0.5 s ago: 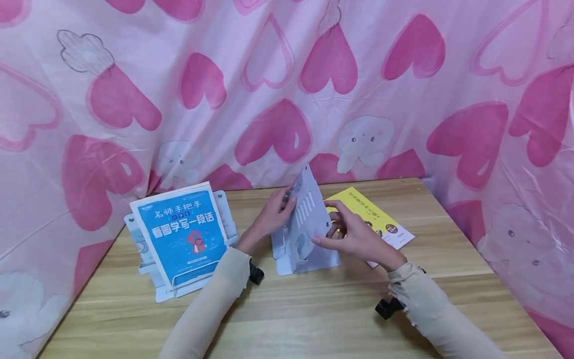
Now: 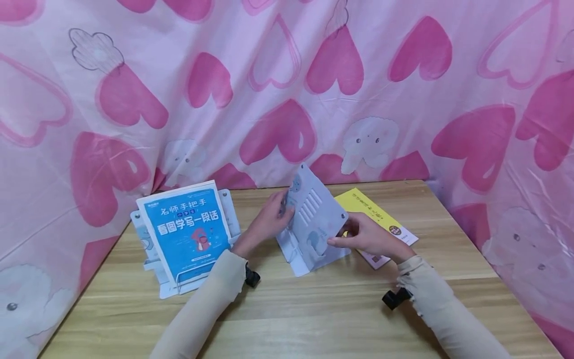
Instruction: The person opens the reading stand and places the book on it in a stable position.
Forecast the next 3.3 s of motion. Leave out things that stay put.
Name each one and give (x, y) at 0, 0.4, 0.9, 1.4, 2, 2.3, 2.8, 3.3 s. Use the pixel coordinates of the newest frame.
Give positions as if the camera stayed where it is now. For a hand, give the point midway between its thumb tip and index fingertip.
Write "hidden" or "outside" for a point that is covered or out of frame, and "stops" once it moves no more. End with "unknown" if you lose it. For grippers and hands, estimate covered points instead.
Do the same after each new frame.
pale blue metal reading stand: (313, 219) (311, 217) (305, 211) (304, 206) stops
left hand: (292, 198) (282, 204) (276, 214) (275, 214) (322, 242) (347, 247) (356, 237) (359, 240)
right hand: (329, 234) (334, 234) (342, 224) (340, 213) (373, 208) (377, 219) (382, 223) (381, 228)

